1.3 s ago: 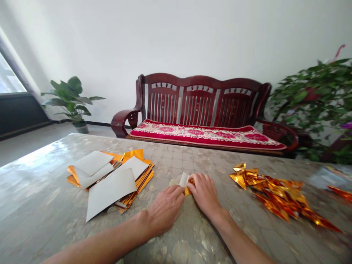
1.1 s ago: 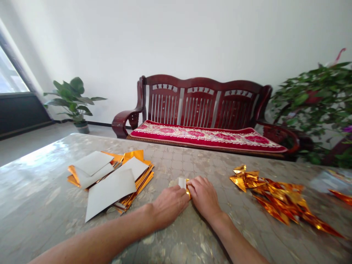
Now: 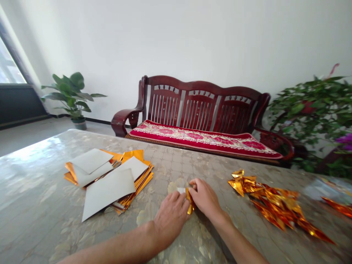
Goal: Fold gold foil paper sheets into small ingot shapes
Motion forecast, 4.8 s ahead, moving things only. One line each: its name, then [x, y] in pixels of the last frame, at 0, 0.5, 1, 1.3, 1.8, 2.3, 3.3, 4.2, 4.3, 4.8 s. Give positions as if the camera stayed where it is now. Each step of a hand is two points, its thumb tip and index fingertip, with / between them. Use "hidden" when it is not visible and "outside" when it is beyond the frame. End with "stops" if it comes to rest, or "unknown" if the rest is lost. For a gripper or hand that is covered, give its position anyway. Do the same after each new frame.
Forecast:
folded gold foil paper: [188, 198] [190, 199] [188, 200] [188, 203] [187, 206] [188, 208] [187, 209] [188, 209] [188, 209] [183, 193]
right hand: [193, 188]/[191, 185] [193, 190]/[191, 186] [190, 190]/[189, 192] [190, 190]/[188, 193] [190, 192]/[186, 193] [189, 192]/[185, 194] [190, 195]/[186, 197] [193, 197]/[184, 197] [193, 197]/[185, 198] [193, 198]/[186, 204]

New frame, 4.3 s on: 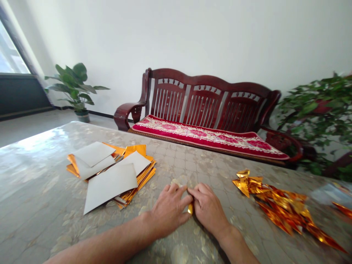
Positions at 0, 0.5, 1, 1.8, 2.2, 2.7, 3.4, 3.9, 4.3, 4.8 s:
folded gold foil paper: [190, 208] [186, 191] [189, 198] [186, 191] [185, 190] [183, 189] [184, 188] stops
left hand: [189, 212]/[193, 199] [193, 212]/[196, 207] [184, 209]/[183, 209] [181, 203]/[181, 202] [185, 208]/[189, 206] [183, 208]/[188, 208] [187, 210]/[192, 202] [189, 213]/[193, 205] [189, 211]/[192, 206] [187, 209]/[190, 206]
right hand: [196, 195]/[187, 196] [196, 196]/[189, 202] [196, 195]/[187, 196] [193, 193]/[193, 195] [194, 194]/[188, 190] [191, 189]/[192, 193] [193, 188]/[193, 189] [201, 185]/[198, 182] [199, 187]/[196, 185] [199, 191]/[197, 191]

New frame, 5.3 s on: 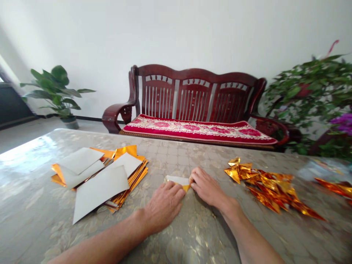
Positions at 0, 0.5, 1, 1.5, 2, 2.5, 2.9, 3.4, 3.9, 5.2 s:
folded gold foil paper: [180, 183] [182, 184] [181, 189] [180, 188] [180, 189] [180, 189] [180, 189] [180, 190] [180, 191] [177, 181]
left hand: [180, 202]/[184, 198] [181, 199]/[186, 197] [177, 186]/[181, 183] [175, 182]/[174, 179] [173, 181]/[174, 182] [171, 180]/[173, 182] [170, 184]/[169, 189] [170, 190]/[169, 193] [171, 185]/[169, 182] [172, 181]/[175, 181]
right hand: [195, 182]/[192, 185] [194, 179]/[191, 177] [189, 183]/[189, 180] [188, 183]/[187, 184] [188, 183]/[187, 185] [188, 183]/[186, 185] [187, 184]/[186, 188] [194, 189]/[186, 192] [188, 187]/[189, 188] [189, 179]/[187, 183]

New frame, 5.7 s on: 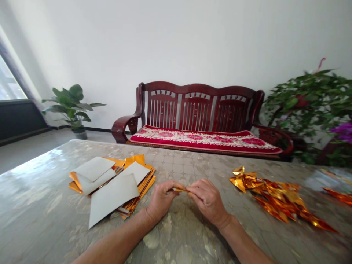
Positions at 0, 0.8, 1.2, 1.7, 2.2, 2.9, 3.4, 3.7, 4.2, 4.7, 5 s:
folded gold foil paper: [181, 190] [181, 180] [184, 183] [186, 186] [182, 193] [184, 195] [185, 196] [185, 195] [183, 191] [186, 195] [186, 196]
left hand: [178, 190]/[184, 190] [177, 183]/[181, 181] [177, 190]/[188, 188] [181, 186]/[181, 184] [180, 184]/[181, 186] [181, 187]/[182, 189] [181, 186]/[179, 179] [181, 185]/[181, 183] [177, 183]/[179, 179] [181, 186]/[179, 190] [179, 187]/[179, 191]
right hand: [189, 192]/[185, 190] [199, 182]/[197, 176] [188, 183]/[187, 191] [190, 185]/[188, 189] [188, 191]/[183, 183] [186, 187]/[181, 185] [186, 188]/[182, 186] [186, 187]/[183, 184] [187, 189]/[182, 187] [188, 190]/[183, 192] [187, 192]/[184, 189]

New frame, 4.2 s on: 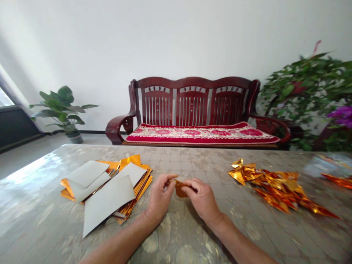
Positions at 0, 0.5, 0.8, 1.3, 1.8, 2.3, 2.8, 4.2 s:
left hand: [174, 182]/[176, 177] [178, 184]/[177, 188] [177, 185]/[177, 189] [180, 188]/[180, 192] [177, 184]/[176, 189] [180, 187]/[180, 187] [178, 184]/[177, 195] [178, 183]/[182, 180]
right hand: [184, 186]/[180, 185] [186, 187]/[181, 190] [185, 189]/[182, 187] [186, 188]/[187, 184] [189, 186]/[186, 185] [188, 188]/[186, 190] [184, 184]/[185, 183] [184, 184]/[182, 186]

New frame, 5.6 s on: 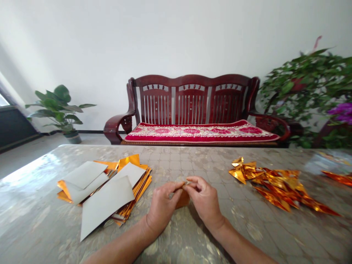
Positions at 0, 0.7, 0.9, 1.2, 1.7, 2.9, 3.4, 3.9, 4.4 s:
left hand: [180, 189]/[186, 185] [181, 186]/[184, 189] [180, 185]/[182, 189] [180, 186]/[182, 190] [179, 185]/[182, 188] [182, 190]/[182, 192] [183, 189]/[184, 188] [182, 189]/[183, 197] [176, 179]/[183, 182]
right hand: [185, 185]/[186, 181] [185, 184]/[186, 187] [186, 183]/[186, 184] [187, 184]/[185, 187] [187, 185]/[182, 186] [191, 178]/[190, 182] stops

